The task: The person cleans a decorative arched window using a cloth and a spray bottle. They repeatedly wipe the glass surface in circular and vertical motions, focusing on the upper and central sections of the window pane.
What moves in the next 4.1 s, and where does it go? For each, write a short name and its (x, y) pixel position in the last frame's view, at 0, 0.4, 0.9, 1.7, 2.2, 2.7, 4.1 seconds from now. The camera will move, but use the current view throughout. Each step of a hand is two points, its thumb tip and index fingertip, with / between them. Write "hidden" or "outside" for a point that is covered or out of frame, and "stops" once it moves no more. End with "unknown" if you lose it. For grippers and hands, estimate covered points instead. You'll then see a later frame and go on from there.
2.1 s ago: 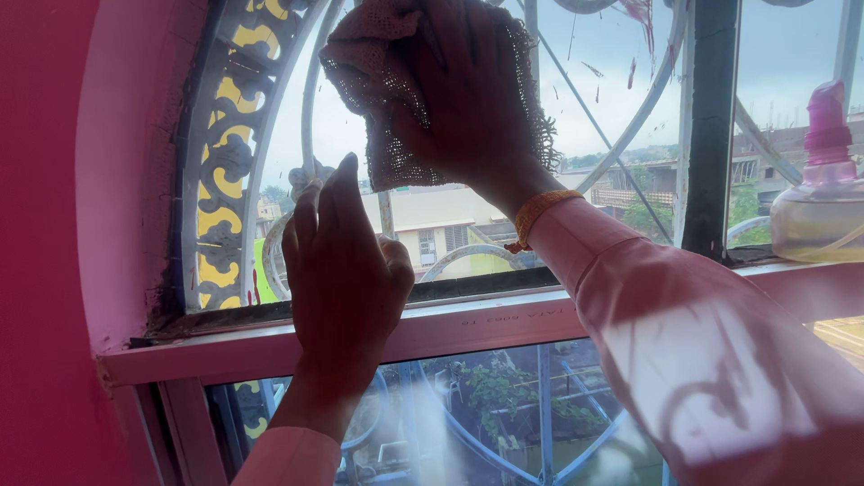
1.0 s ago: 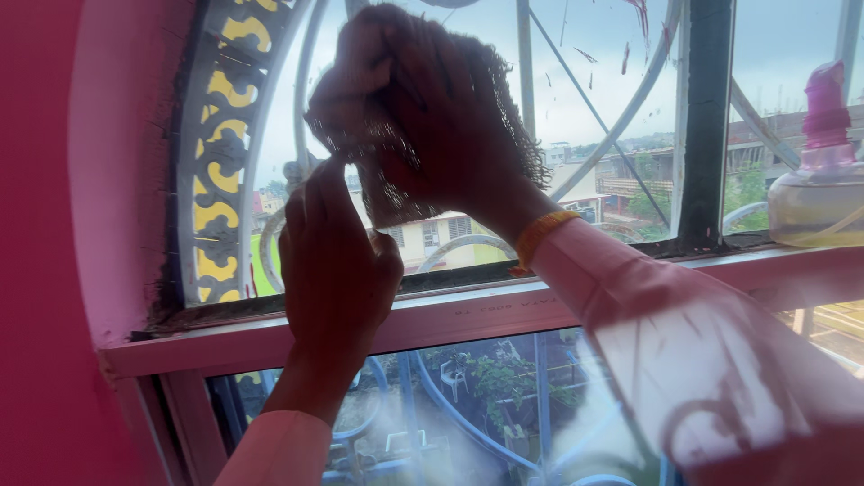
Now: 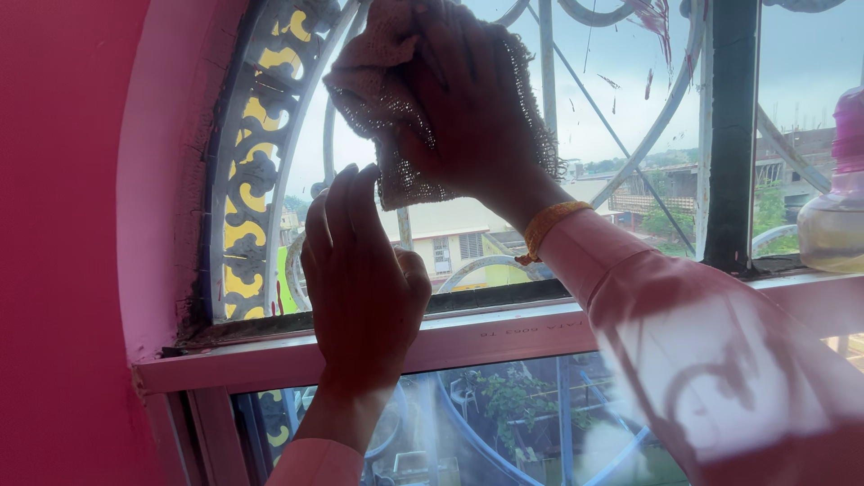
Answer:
brown woven cleaning cloth: (441, 97) (433, 113) (423, 209) (450, 154) (521, 166) (479, 57) (505, 67)
left hand: (388, 250)/(361, 165) (391, 244)/(365, 172) (392, 251)/(386, 196) (525, 159)/(474, 93) (571, 208)/(576, 145) (549, 57)/outside (584, 58)/(557, 34)
right hand: (403, 121)/(407, 51) (389, 138)/(390, 58) (383, 234)/(342, 179) (606, 218)/(600, 174) (647, 202)/(643, 177) (659, 198)/(664, 169) (670, 170)/(681, 148)

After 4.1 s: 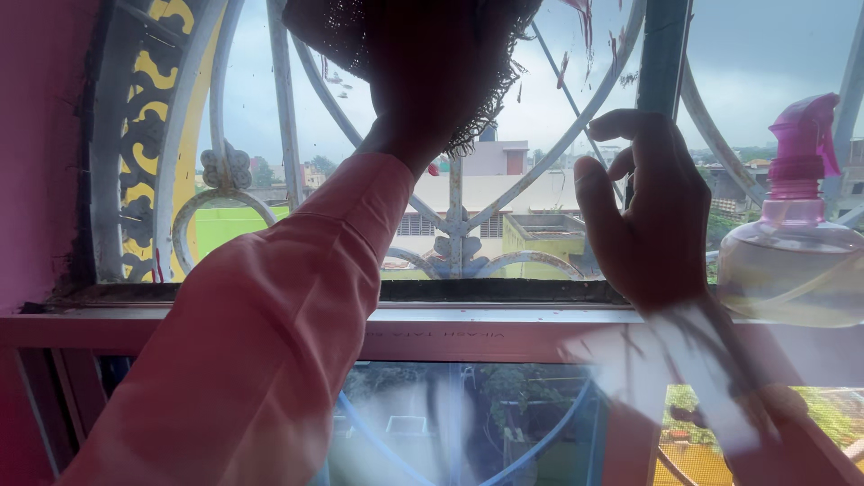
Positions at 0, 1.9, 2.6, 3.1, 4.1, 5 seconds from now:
brown woven cleaning cloth: (416, 27) hidden (493, 13) (517, 49) (527, 173) (491, 22)
right hand: (586, 166)/(602, 141) (599, 152)/(622, 107) (590, 161)/(627, 96) (587, 163)/(629, 86) (583, 184)/(639, 90) (582, 186)/(615, 112)

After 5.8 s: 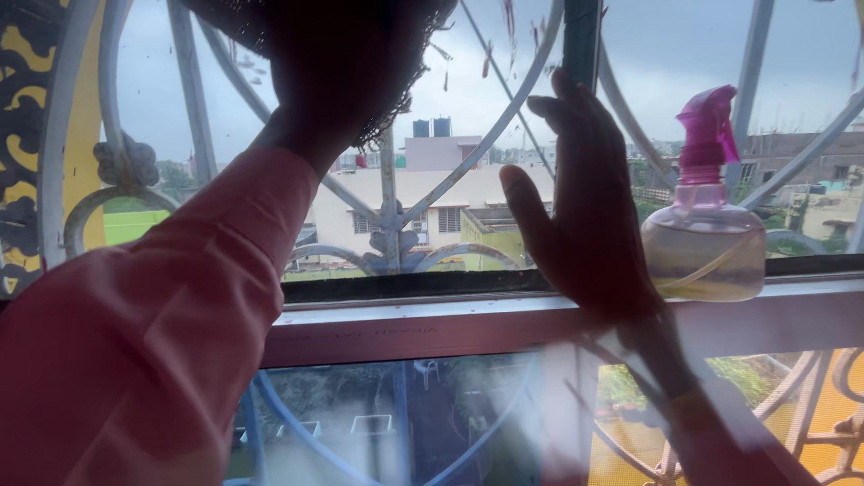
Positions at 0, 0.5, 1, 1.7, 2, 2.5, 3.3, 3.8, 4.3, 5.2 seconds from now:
brown woven cleaning cloth: (337, 24) (341, 27) (339, 41) (402, 159) outside (287, 9) (301, 29) (311, 54) (326, 109) (264, 15)
left hand: (432, 7)/(420, 39) (434, 4)/(413, 6) (434, 25)/outside (460, 180)/(461, 116) outside outside (398, 31)/outside (399, 67)/outside (406, 149)/(392, 78) (362, 8)/outside
right hand: (509, 176)/(540, 106) (507, 186)/(531, 117) (505, 185)/(529, 122) (516, 198)/(534, 141) (520, 196)/(536, 140) (519, 194)/(533, 136) (519, 195)/(533, 139) (519, 200)/(532, 144) (523, 198)/(537, 147) (518, 203)/(528, 153)

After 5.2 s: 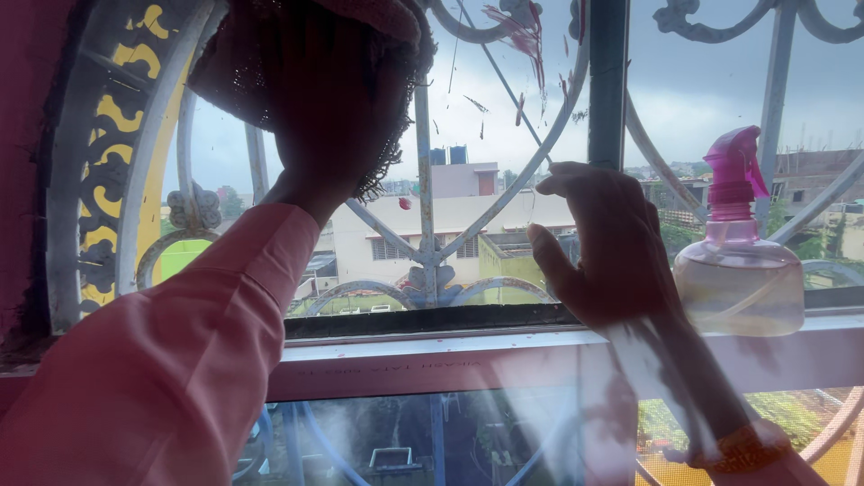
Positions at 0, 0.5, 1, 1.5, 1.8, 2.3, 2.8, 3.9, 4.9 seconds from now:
brown woven cleaning cloth: (317, 70) (320, 99) (326, 125) (361, 146) (272, 31) (285, 102) (292, 173) (236, 71) (317, 200)
left hand: (402, 62)/(372, 2) (404, 96)/(361, 25) (408, 134)/(370, 67) (411, 179)/(417, 111) (358, 38)/outside (371, 122)/(335, 51) (374, 199)/(360, 135) (322, 72)/(278, 6) (368, 230)/(375, 181)
right hand: (543, 233)/(552, 187) (544, 240)/(550, 196) (547, 244)/(550, 203) (540, 202)/(542, 175) (478, 138)/(479, 109) (469, 153)/(469, 144) (467, 161)/(469, 158) (465, 168)/(467, 170) (462, 201)/(465, 203)

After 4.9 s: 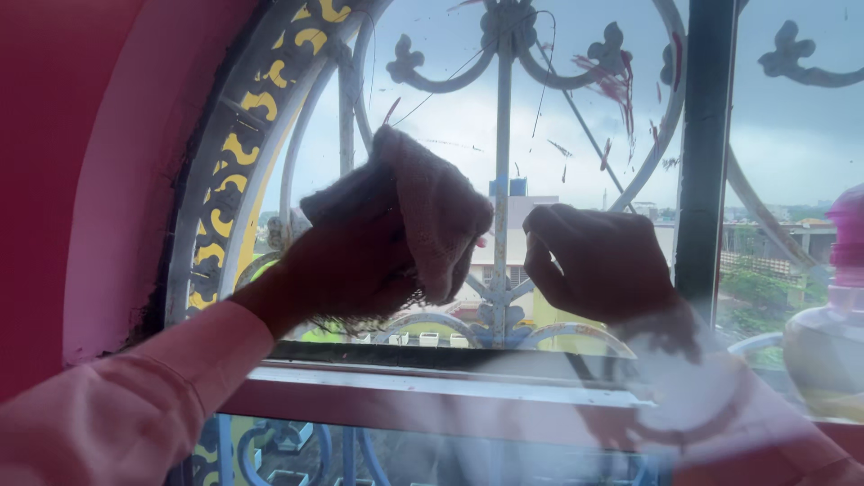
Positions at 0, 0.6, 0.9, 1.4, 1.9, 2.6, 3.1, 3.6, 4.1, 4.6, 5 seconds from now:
brown woven cleaning cloth: (398, 227) (294, 112) (286, 124) (283, 150) (286, 173) (295, 85) (274, 119) (252, 193) (321, 128) (359, 79) (364, 114)
left hand: (443, 257)/(453, 211) (360, 97)/(327, 60) (348, 122)/(302, 75) (349, 153)/(305, 104) (351, 184)/(313, 130) (374, 68)/(334, 12) (327, 87)/(271, 43) (317, 187)/(259, 139) (393, 149)/(380, 94) (446, 90)/(415, 11) (442, 130)/(412, 58)
right hand: (537, 233)/(540, 235) (545, 214)/(547, 216) (541, 215)/(543, 215) (541, 216)/(546, 216) (540, 215)/(541, 216) (538, 219)/(543, 219) (543, 215)/(546, 216) (541, 212)/(546, 214) (536, 212)/(542, 214) stops

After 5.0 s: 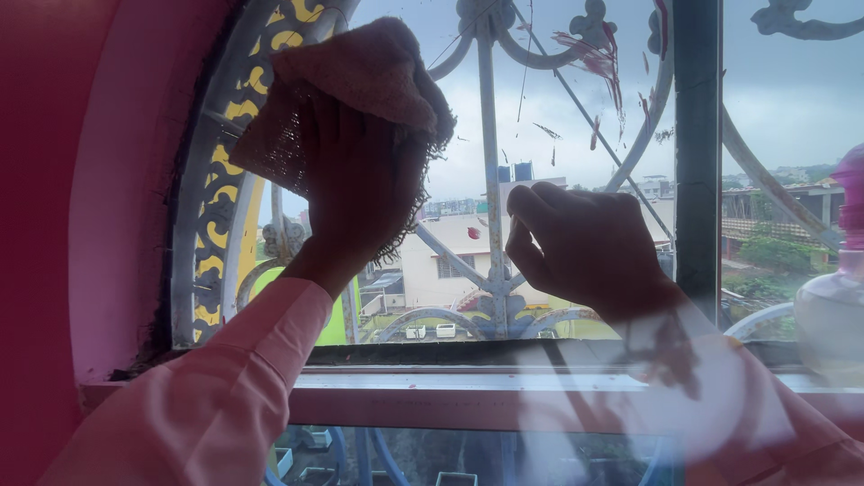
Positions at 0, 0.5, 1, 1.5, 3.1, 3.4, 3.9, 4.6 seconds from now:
brown woven cleaning cloth: (346, 128) (400, 224) (430, 243) (569, 123) outside (560, 97) (541, 23) (513, 63)
left hand: (424, 137)/(388, 69) (465, 244)/(445, 180) (486, 248)/(462, 168) (422, 325)/(397, 244) (417, 307)/(357, 215) (403, 303)/(338, 209) (414, 315)/(351, 217) (412, 302)/(346, 204)
right hand: (523, 216)/(528, 216) (504, 240)/(498, 215) (476, 249)/(468, 224) (474, 105)/(477, 86) outside (490, 112)/(518, 28) (505, 90)/outside (441, 61)/(459, 1)

